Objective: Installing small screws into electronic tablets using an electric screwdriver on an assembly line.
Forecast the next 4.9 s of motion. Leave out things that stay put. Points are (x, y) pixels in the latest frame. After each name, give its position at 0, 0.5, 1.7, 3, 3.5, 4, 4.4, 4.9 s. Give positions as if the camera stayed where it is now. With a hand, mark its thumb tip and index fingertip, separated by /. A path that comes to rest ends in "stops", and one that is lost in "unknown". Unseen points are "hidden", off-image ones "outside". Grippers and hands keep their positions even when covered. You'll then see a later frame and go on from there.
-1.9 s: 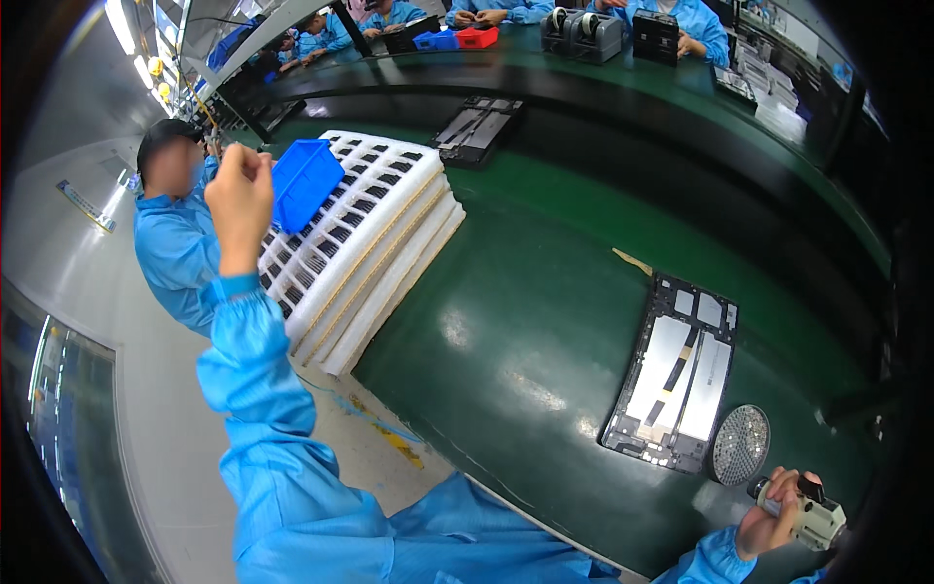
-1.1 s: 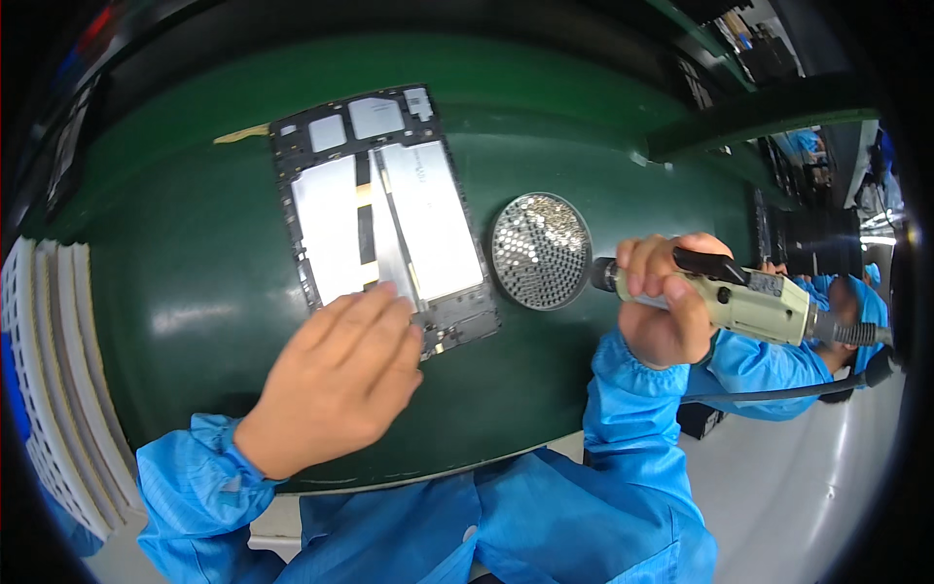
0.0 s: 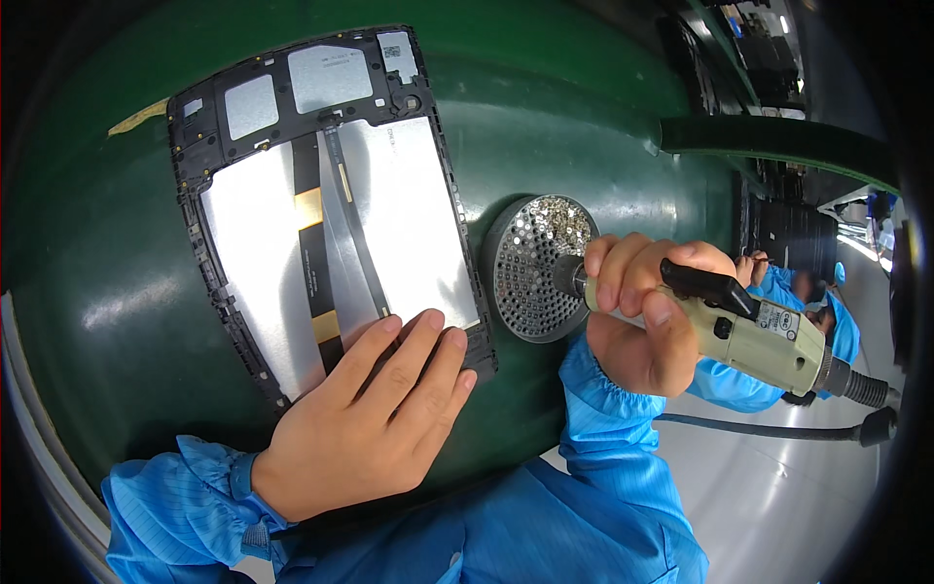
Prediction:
beige electric screwdriver: (730, 327) (756, 375) (686, 473) (750, 414) (661, 499) (650, 510) (741, 432) (731, 406)
open tablet with black frame and silver back: (328, 219) (330, 221) (334, 226) (350, 217) (353, 222) (343, 225) (331, 240) (337, 241)
left hand: (428, 402)/(456, 380) (430, 396)/(458, 373) (439, 402)/(461, 373) (432, 406)/(431, 389) (429, 419)/(429, 392) (440, 402)/(443, 382) (419, 404)/(431, 383) (414, 412)/(421, 405)
right hand: (656, 308)/(695, 245) (721, 376)/(769, 294) (601, 469)/(644, 423) (696, 419)/(748, 346) (554, 491)/(600, 447) (533, 499)/(582, 463) (683, 423)/(723, 368) (689, 407)/(725, 352)

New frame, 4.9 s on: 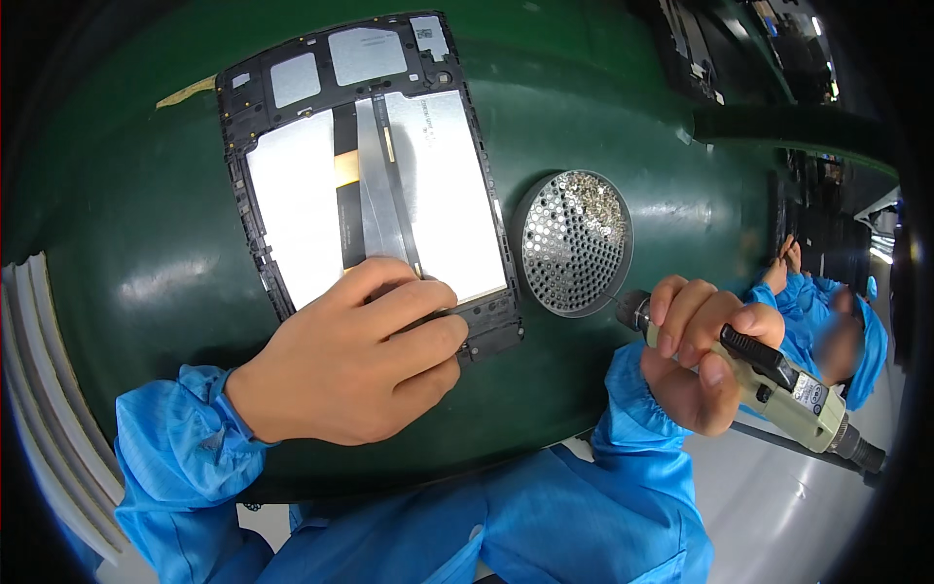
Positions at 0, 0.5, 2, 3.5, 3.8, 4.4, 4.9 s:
beige electric screwdriver: (759, 380) (763, 377) (793, 285) (770, 317) (761, 272) (732, 225) (753, 240)
open tablet with black frame and silver back: (368, 193) (370, 183) (131, 21) stops
left hand: (434, 376)/(441, 367) (423, 370)/(434, 365) (358, 129)/(368, 78) (519, 283)/(570, 153) (485, 255)/(504, 173) (492, 257)/(499, 179) (492, 253)/(500, 180)
right hand: (715, 380)/(752, 320) (712, 376)/(750, 312) (753, 263)/(763, 203) (700, 288)/(736, 240) (688, 245)/(719, 191) (646, 205)/(678, 159) (665, 216)/(703, 153)

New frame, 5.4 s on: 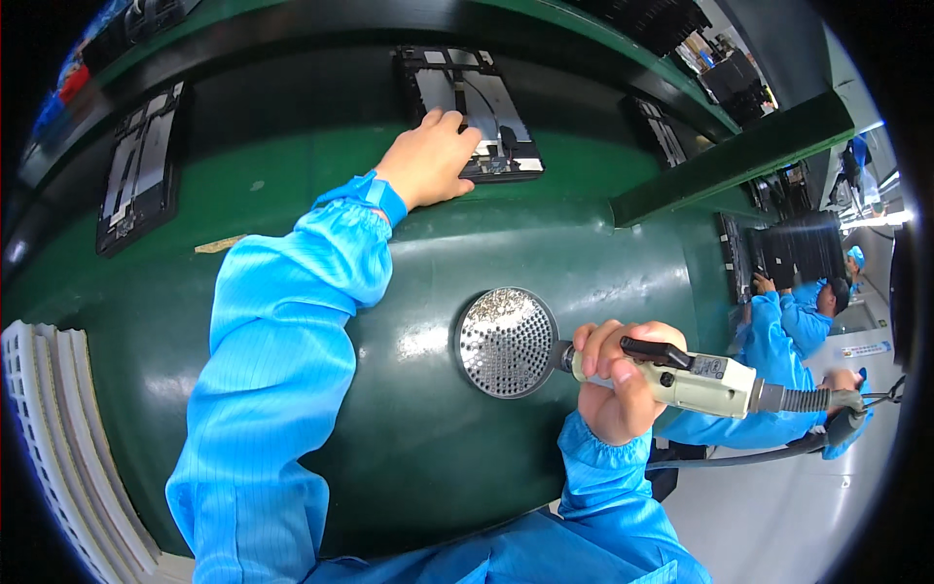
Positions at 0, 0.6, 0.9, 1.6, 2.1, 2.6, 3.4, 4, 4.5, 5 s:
beige electric screwdriver: (682, 380) (682, 383) (680, 380) (651, 416) (544, 503) (522, 501) (611, 369) (593, 338) (598, 345) (507, 495)
open tablet with black frame and silver back: (470, 111) (360, 275) (359, 337) (358, 338) (359, 347) (361, 346) (356, 329) (357, 325) (358, 329) (370, 333)
left hand: (460, 178)/(472, 137) (325, 360)/(340, 328) (334, 456)/(349, 419) (421, 459)/(431, 445) (418, 470)/(416, 463) (421, 480)/(427, 465) (409, 461)/(427, 452) (412, 462)/(430, 453) (409, 465)/(418, 458) (410, 454)/(419, 447)
right hand: (617, 370)/(649, 327) (620, 366)/(652, 330) (624, 363)/(651, 323) (608, 410)/(636, 358) (493, 516)/(528, 481) (476, 517)/(503, 478) (567, 372)/(593, 307) (531, 338)/(552, 284) (547, 345)/(573, 289) (467, 510)/(491, 470)

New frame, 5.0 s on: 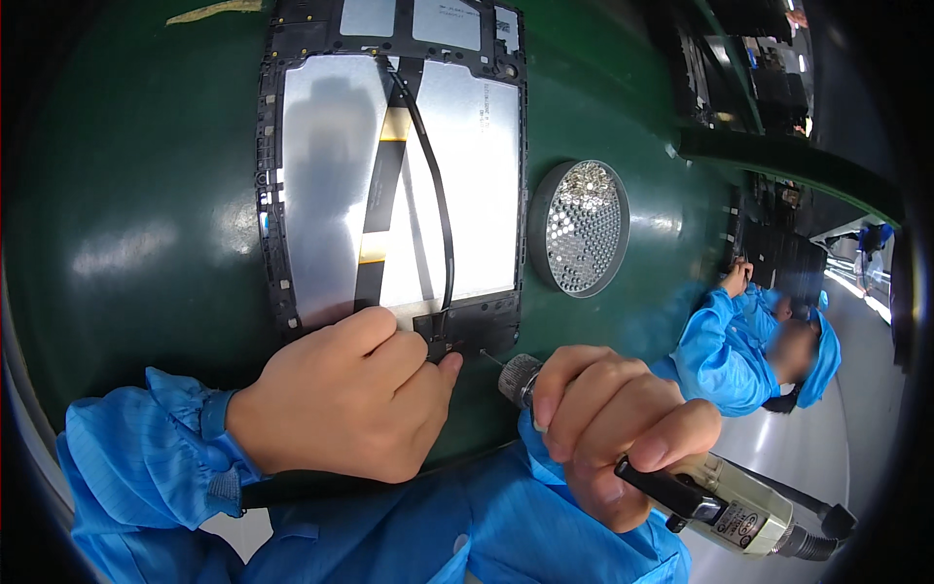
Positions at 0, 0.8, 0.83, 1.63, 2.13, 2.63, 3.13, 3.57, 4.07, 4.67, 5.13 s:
beige electric screwdriver: (686, 485) (684, 472) (687, 473) (750, 381) (740, 368) (737, 357) (731, 347) (755, 344) (749, 290) (740, 296) (745, 288)
open tablet with black frame and silver back: (394, 178) (414, 172) (413, 173) (370, 170) (367, 169) (368, 164) outside hidden hidden hidden hidden
left hand: (423, 372)/(442, 364) (442, 365)/(459, 354) (441, 365)/(459, 355) (419, 368)/(441, 355) (417, 367)/(422, 361) (395, 370)/(420, 357) (335, 47)/(371, 18) (382, 79)/(424, 43) (397, 109)/(438, 66) (410, 115)/(445, 74) (407, 109)/(439, 72)
right hand: (598, 502)/(659, 447) (552, 455)/(617, 424) (550, 455)/(616, 422) (701, 359)/(736, 318) (689, 345)/(721, 309) (691, 335)/(720, 298) (679, 317)/(711, 293) (703, 312)/(734, 278) (671, 265)/(714, 221) (666, 283)/(705, 229) (669, 275)/(708, 220)

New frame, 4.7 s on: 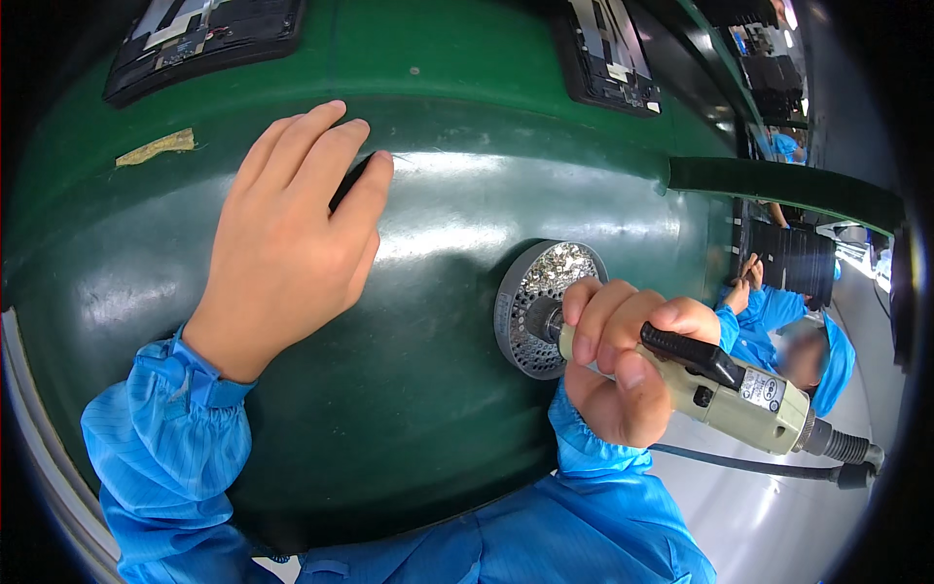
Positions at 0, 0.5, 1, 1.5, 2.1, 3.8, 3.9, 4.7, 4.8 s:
beige electric screwdriver: (715, 387) (720, 381) (718, 381) (759, 407) (726, 332) (741, 383) (743, 382) (739, 465) (736, 475)
open tablet with black frame and silver back: (610, 51) (610, 51) (610, 51) (610, 51) outside (342, 255) (342, 253) (352, 258) (353, 258)
left hand: (348, 213)/(373, 165) (344, 209)/(367, 163) (338, 210)/(363, 160) (336, 187)/(370, 143) (495, 69)/(521, 17) (436, 427)/(450, 407) (435, 431)/(449, 412) (428, 439)/(438, 426) (427, 438)/(439, 424)
right hand: (628, 377)/(673, 313) (630, 370)/(676, 303) (624, 373)/(669, 300) (720, 413)/(771, 345) (688, 297)/(715, 286) (704, 348)/(728, 309) (704, 348)/(728, 309) (711, 446)/(757, 391) (705, 464)/(755, 410)

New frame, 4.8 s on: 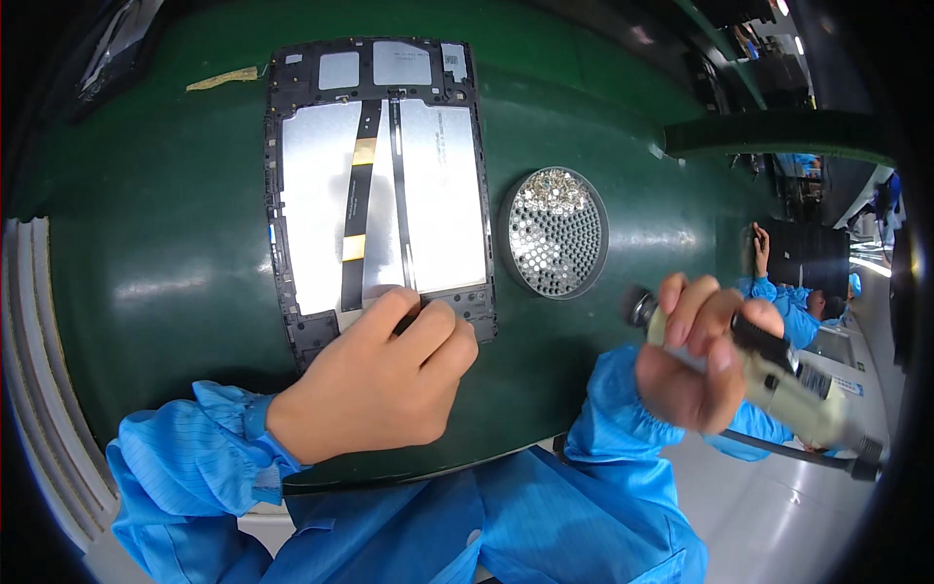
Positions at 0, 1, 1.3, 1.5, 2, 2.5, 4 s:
beige electric screwdriver: (759, 372) (672, 411) (673, 421) (744, 345) (711, 235) (703, 223) (640, 460)
open tablet with black frame and silver back: (379, 200) (367, 196) (369, 190) (366, 186) (363, 184) (362, 183) (356, 194)
left hand: (441, 358)/(453, 340) (445, 357)/(458, 333) (446, 354)/(463, 332) (435, 358)/(461, 336) (434, 354)/(462, 334) (436, 354)/(462, 334) (434, 370)/(435, 326)
right hand: (724, 360)/(765, 300) (562, 413)/(618, 355) (552, 415)/(608, 362) (687, 337)/(726, 263) (613, 212)/(647, 157) (603, 206)/(636, 152) (504, 430)/(544, 395)

